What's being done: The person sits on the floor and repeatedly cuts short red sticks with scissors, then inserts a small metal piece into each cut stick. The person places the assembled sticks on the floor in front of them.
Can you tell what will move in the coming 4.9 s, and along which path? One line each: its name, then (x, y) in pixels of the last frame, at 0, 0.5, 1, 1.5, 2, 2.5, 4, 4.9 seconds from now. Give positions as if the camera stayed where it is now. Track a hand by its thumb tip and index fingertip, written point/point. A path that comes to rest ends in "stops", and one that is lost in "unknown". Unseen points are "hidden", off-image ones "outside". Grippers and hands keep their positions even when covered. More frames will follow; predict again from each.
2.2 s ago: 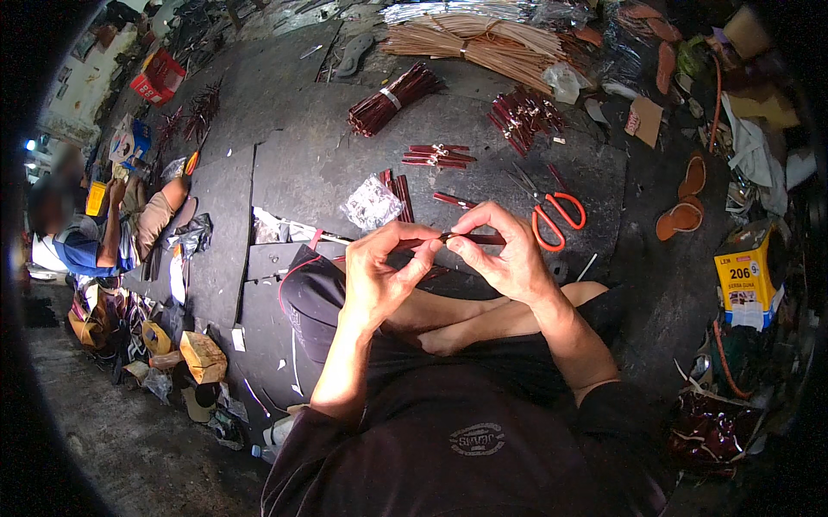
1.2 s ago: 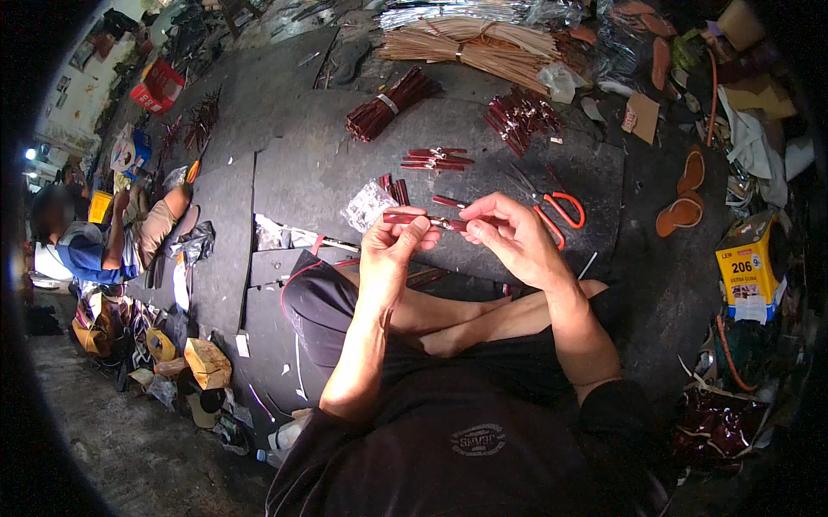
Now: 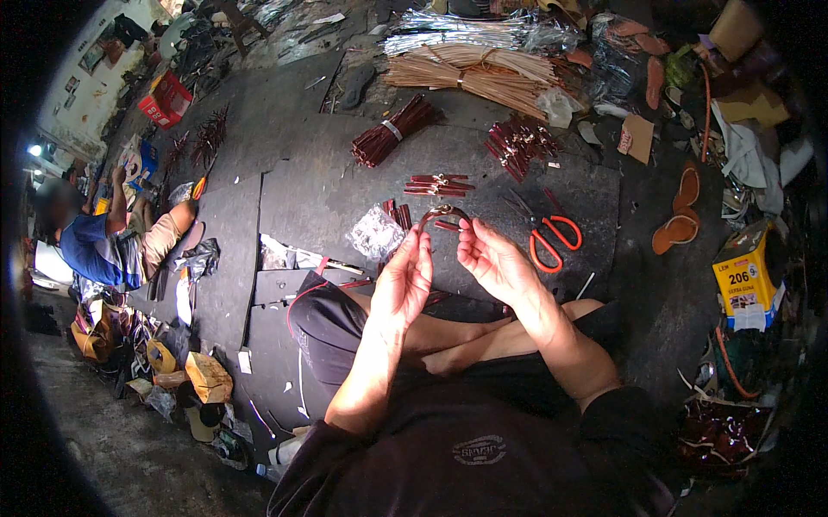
dark red strip with metal ornament: (444, 211) (437, 246) (456, 253) (452, 252) (453, 252) (452, 249) (446, 264) (439, 252)
left hand: (404, 238)/(416, 226) (421, 243)/(423, 225) (445, 255)/(446, 256) (440, 252)/(445, 257) (447, 255)/(454, 254) (449, 253)/(449, 250) (448, 259)/(445, 266) (433, 251)/(438, 251)
right hand: (481, 223)/(469, 224) (458, 252)/(453, 238) (470, 260)/(468, 249) (466, 261)/(461, 252) (464, 255)/(465, 253) (462, 257)/(460, 251) (462, 270)/(465, 264) (459, 247)/(449, 251)

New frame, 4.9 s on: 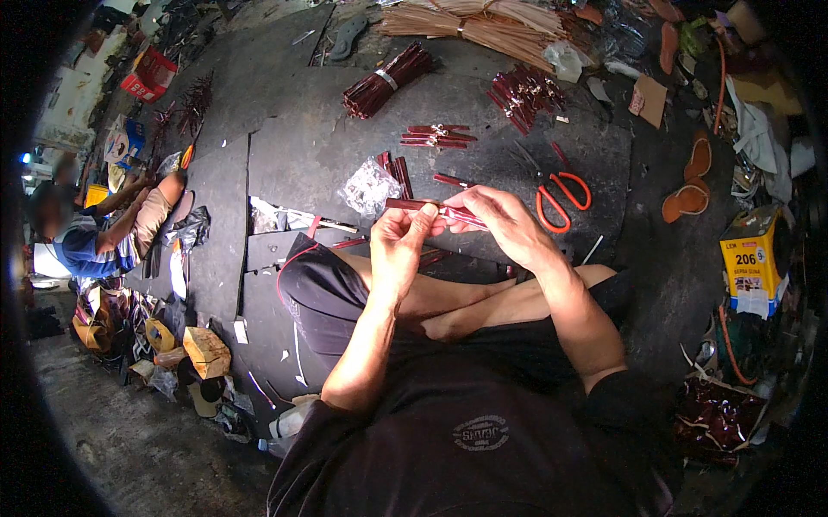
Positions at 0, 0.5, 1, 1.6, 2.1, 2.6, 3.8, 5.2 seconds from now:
dark red strip with metal ornament: (439, 209) (442, 209) (440, 199) (437, 172) (437, 151) (447, 123) (437, 121) (437, 121)
plain dark red strip: hidden hidden hidden hidden hidden hidden (415, 177) (451, 179)
left hand: (432, 208)/(437, 208) (428, 206)/(432, 199) (396, 202)/(402, 191) (402, 201)/(412, 193) (344, 166)/(340, 156) (386, 201)/(382, 191) (393, 201)/(389, 197) (411, 176)/(417, 170)
right hand: (461, 204)/(450, 207) (458, 211)/(452, 202) (492, 195)/(479, 193) (473, 190)/(458, 185) (484, 153)/(480, 153) (469, 120)/(473, 121) (432, 191)/(439, 188) (490, 180)/(485, 176)

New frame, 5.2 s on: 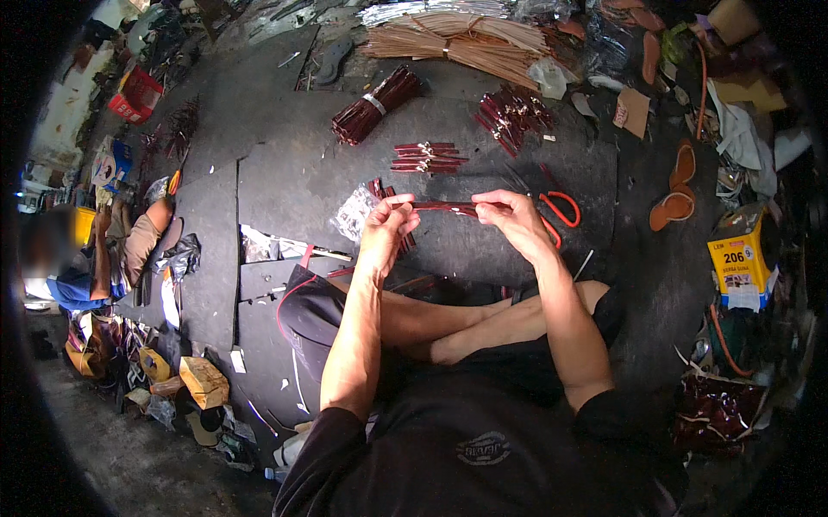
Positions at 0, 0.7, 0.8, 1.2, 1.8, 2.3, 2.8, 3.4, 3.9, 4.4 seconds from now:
plain dark red strip: (444, 206) (451, 219) stops
left hand: (404, 204)/(409, 198) (429, 237)/(426, 232) (430, 239)/(428, 233) (417, 222)/(419, 209) (441, 211)/(444, 213) (423, 228)/(412, 219) (446, 255)/(437, 217) stops
right hand: (482, 205)/(476, 201) (483, 225)/(484, 224) (484, 224)/(485, 223) (484, 225)/(486, 224) (471, 221)/(474, 218) (486, 226)/(485, 226) (483, 224)/(485, 224) (484, 224)/(488, 223) (524, 200)/(534, 196) (531, 211)/(548, 199)

